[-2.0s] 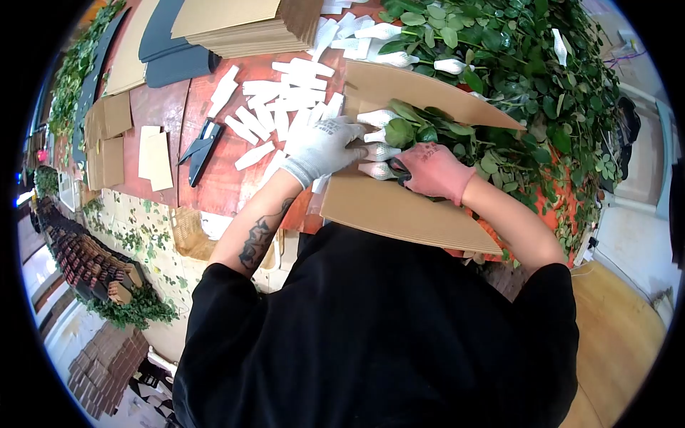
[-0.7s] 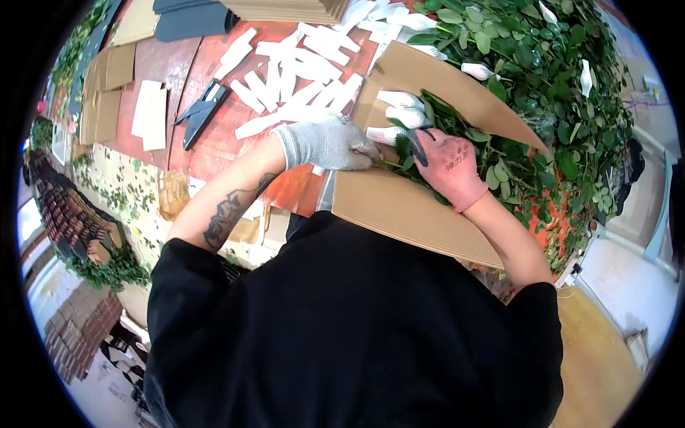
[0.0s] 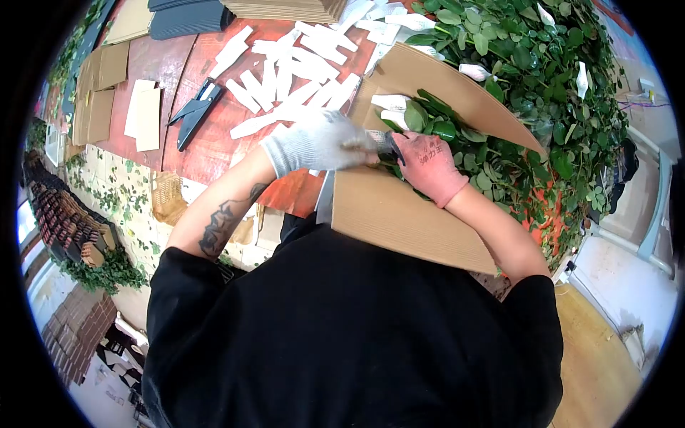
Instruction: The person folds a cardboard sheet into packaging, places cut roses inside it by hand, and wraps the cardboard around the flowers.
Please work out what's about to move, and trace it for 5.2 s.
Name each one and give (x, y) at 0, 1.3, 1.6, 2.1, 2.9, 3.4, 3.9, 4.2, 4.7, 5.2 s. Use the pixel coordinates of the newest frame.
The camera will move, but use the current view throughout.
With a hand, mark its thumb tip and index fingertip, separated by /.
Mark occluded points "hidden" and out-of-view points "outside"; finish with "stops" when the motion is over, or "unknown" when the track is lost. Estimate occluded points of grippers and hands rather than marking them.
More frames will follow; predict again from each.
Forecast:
right hand: (401, 156)/(395, 135) (415, 144)/(418, 118) (424, 144)/(424, 122) (405, 147)/(399, 144) (418, 152)/(425, 135) (414, 154)/(416, 127) (405, 149)/(403, 127) (401, 147)/(401, 121) (404, 148)/(403, 127) (402, 141)/(399, 126)

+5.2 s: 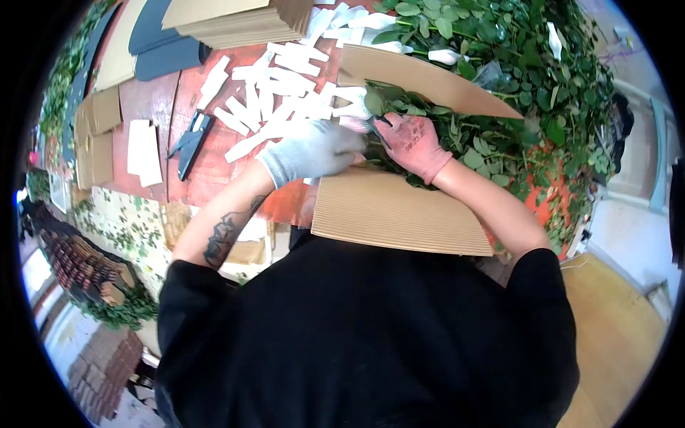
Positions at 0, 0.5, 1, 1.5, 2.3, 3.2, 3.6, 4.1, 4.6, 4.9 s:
bunch of pink roses: (415, 128) (419, 136) (418, 136) (432, 139) (407, 134) (420, 146) (421, 138) (410, 138) (410, 145) (415, 149)
white net bud sleeve: hidden hidden hidden hidden (364, 115) (349, 111) hidden hidden hidden hidden
left hand: (346, 163)/(359, 158) (345, 129)/(346, 120) (280, 108)/(285, 93) (351, 158)/(360, 145) (347, 161)/(359, 150) (320, 108)/(328, 98) (360, 161)/(366, 150) (356, 155)/(365, 126) (351, 105)/(357, 89) (341, 96)/(346, 89)
right hand: (385, 136)/(380, 123) (396, 145)/(389, 123) (398, 141)/(386, 126) (359, 128)/(358, 109) (390, 127)/(391, 111) (392, 122)/(385, 108) (392, 125)/(383, 111) (394, 112)/(386, 96) (397, 113)/(387, 96) (395, 107)/(390, 90)

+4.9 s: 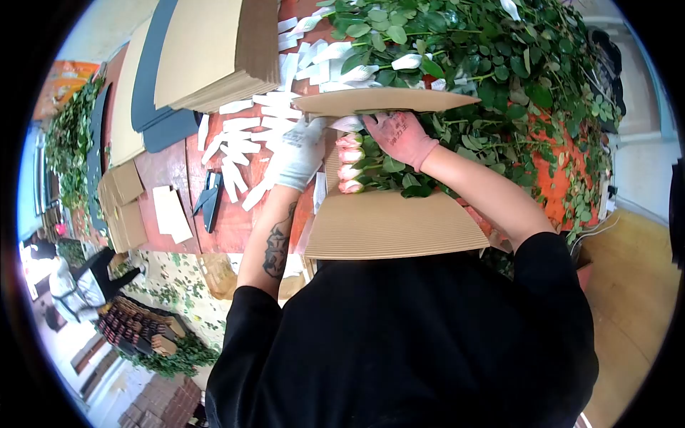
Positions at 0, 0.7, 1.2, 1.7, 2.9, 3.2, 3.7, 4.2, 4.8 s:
bunch of pink roses: (405, 158) (397, 158) (402, 145) (403, 142) (408, 136) (397, 139) (392, 139) (389, 146) (389, 146)
large corrugated cardboard sheet: (200, 45) (200, 45) (200, 45) (200, 45) (200, 45) (200, 45) (166, 34) (149, 99) (231, 69)
left hand: (323, 130)/(326, 122) (333, 158)/(353, 144) (326, 149)/(349, 142) (344, 155)/(359, 147) (349, 172)/(357, 159) (327, 176)/(333, 158) (175, 102)/(177, 93) (140, 171)/(129, 144) (138, 99)/(170, 75)
right hand: (375, 125)/(366, 111) (379, 128)/(370, 117) (373, 161)/(376, 150) (373, 154)/(375, 151) (367, 182)/(366, 170) (378, 197)/(374, 179) (348, 210)/(324, 188) (214, 75)/(205, 58) outside

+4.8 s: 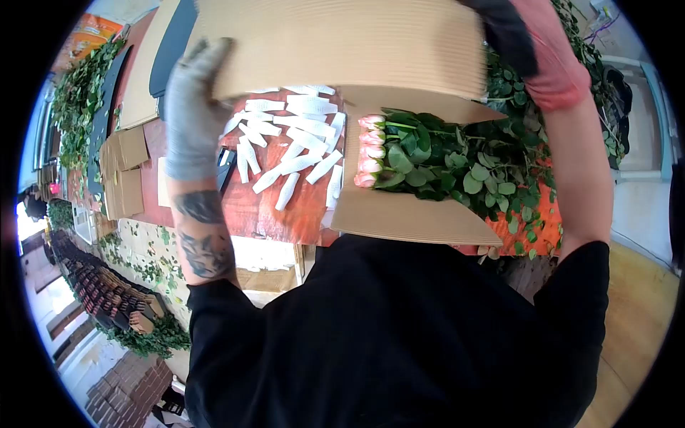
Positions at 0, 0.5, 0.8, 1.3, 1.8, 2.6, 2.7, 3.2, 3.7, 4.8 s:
bunch of pink roses: (423, 155) (423, 155) (414, 146) (411, 144) (414, 143) (418, 144) (418, 144) (411, 145) (411, 145) hidden
large corrugated cardboard sheet: (337, 45) (183, 65) (185, 72) (185, 72) (185, 72) (185, 72) (185, 72) (185, 72) (278, 50) (434, 113)
left hand: (204, 47)/(237, 36) (162, 70)/(171, 64) (170, 90)/(163, 85) (348, 176)/(348, 164) (351, 173)/(351, 158) (352, 170)/(370, 167) (354, 170)/(371, 167) (246, 94)/(238, 56) (230, 131)/(242, 98) (362, 169)/(358, 175)
right hand: outside (402, 169)/(387, 145) (400, 186)/(393, 171) (396, 185)/(397, 176) (394, 185)/(395, 176) (393, 182)/(397, 176) (393, 182)/(396, 175) (421, 196)/(403, 177) outside/(326, 3) (453, 210)/(442, 183)

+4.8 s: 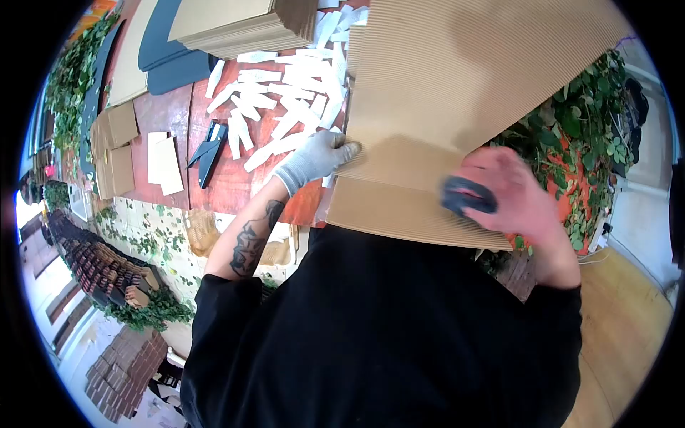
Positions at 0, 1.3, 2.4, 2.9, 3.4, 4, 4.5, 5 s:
large corrugated cardboard sheet: (444, 91) (434, 70) (426, 70) (428, 73) (430, 70) (429, 52) (423, 77) (435, 76)
small cardboard rectangle: (169, 166) (149, 143) (416, 142) (395, 136) (387, 136) (391, 160) (384, 142) (385, 140)
left hand: (358, 148)/(354, 154) (146, 153)/(147, 145) (357, 154)/(348, 157) (354, 153)/(343, 155) (353, 152)/(344, 155) (368, 163)/(383, 143) (379, 169)/(391, 143) (409, 174)/(415, 151)
right hand: (458, 206)/(448, 174) (395, 171)/(382, 138) (433, 147)/(417, 130) (408, 130)/(411, 128) (400, 128)/(413, 138) (408, 151)/(418, 125) (397, 83)/(400, 71) (570, 50)/(572, 45)

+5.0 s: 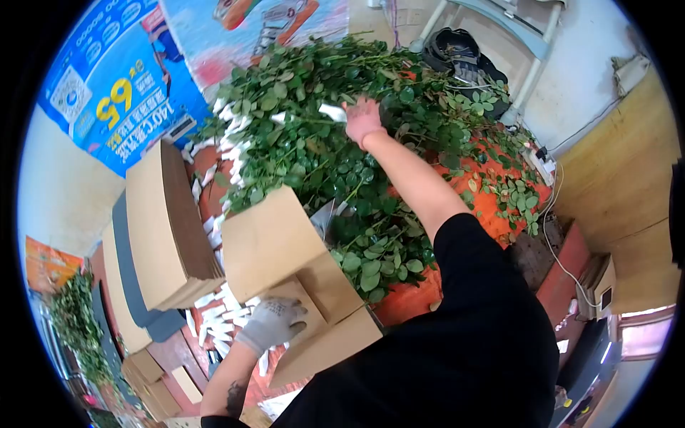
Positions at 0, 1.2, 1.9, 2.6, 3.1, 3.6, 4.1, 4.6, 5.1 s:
large corrugated cardboard sheet: (284, 257) (262, 251) (277, 310) stops
bunch of roses in white net sleeves: (364, 120) (338, 91) (293, 50) (250, 86) outside (291, 109) (258, 126) (261, 70) (391, 48)
leafy rose stem with netted bud: hidden hidden hidden hidden (277, 194) (274, 212) (277, 216) (251, 201) (283, 199)
left hand: (306, 326)/(303, 310) (236, 266)/(226, 243) (241, 217)/(237, 209) (204, 179)/(214, 186) (211, 281)/(209, 262) (264, 215)/(263, 213) (258, 250)/(253, 243) (215, 226)/(216, 218) (248, 231)/(245, 228)
right hand: (352, 120)/(352, 111) (330, 90)/(328, 81) (309, 50)/(291, 28) (258, 79)/(257, 62) outside (317, 98)/(289, 86) (283, 116)/(255, 108) (290, 50)/(270, 35) (399, 52)/(388, 38)

